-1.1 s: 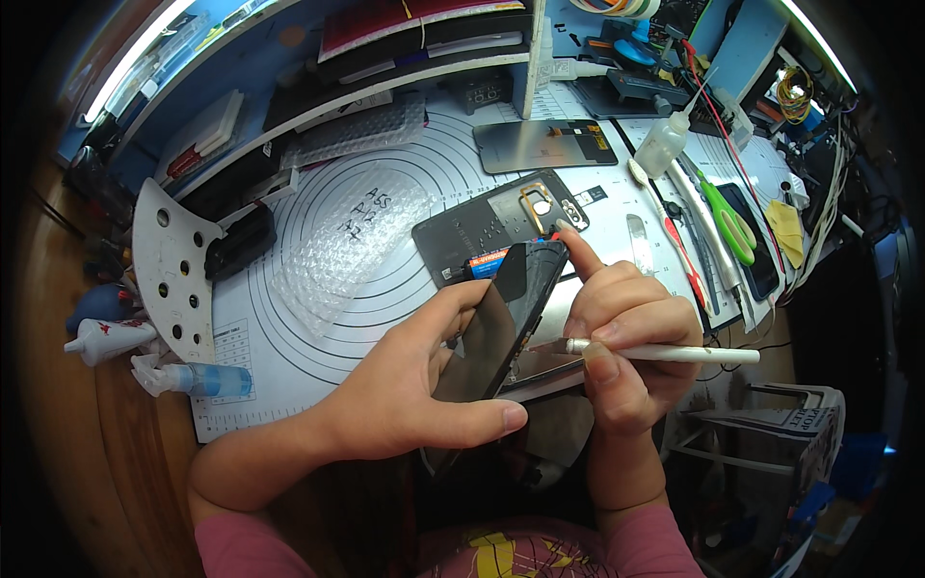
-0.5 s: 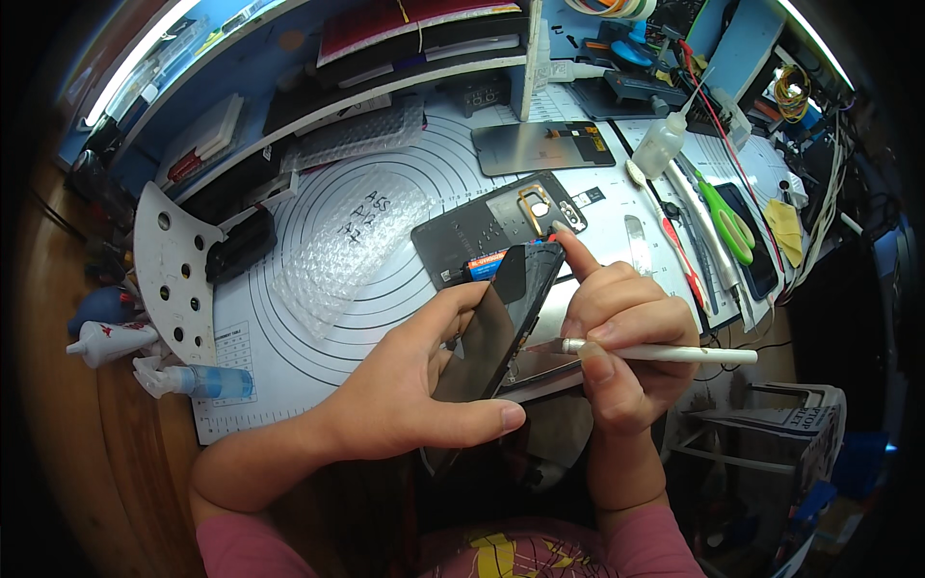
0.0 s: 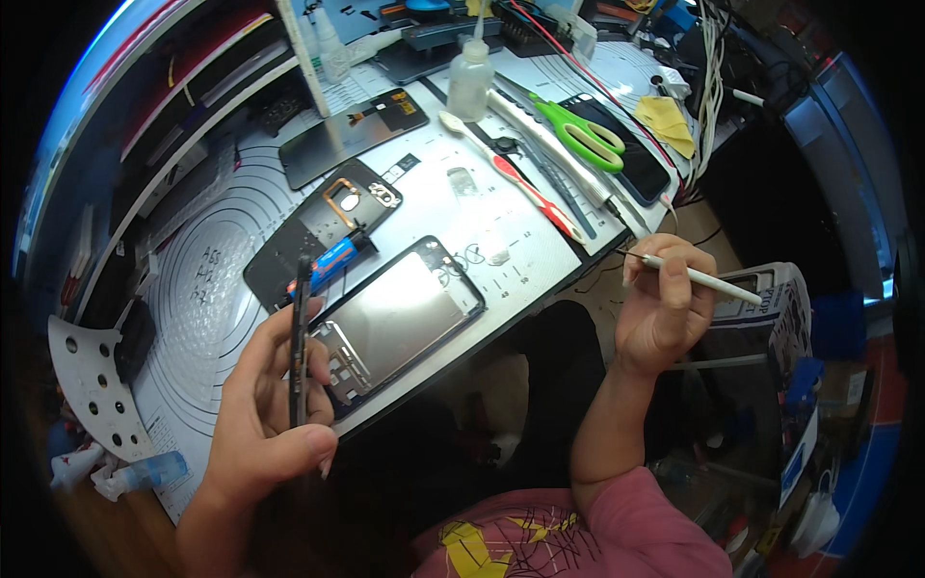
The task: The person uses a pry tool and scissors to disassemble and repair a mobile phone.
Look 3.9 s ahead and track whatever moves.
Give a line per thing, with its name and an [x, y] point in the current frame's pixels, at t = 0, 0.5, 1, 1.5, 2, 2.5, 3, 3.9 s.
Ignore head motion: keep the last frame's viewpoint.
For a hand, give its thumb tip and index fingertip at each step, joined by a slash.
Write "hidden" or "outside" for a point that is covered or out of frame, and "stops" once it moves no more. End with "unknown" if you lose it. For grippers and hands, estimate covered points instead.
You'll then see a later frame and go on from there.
black opened smartphone: [299, 373] [278, 361] [289, 363] [323, 355] [327, 357] hidden hidden [311, 351]
white-handled craft knife: [691, 275] [670, 272] [662, 273] [442, 322] [434, 317] [432, 317] [433, 316] [539, 247]
left hand: [333, 434]/[310, 307] [306, 420]/[287, 306] [322, 428]/[303, 305] [354, 435]/[328, 313] [356, 432]/[332, 314] unknown
right hand: [671, 264]/[668, 255] [632, 256]/[638, 256] [641, 266]/[633, 262] [392, 359]/[394, 317] [386, 345]/[388, 321] [382, 343]/[385, 320] [382, 343]/[385, 319] [502, 248]/[493, 198]

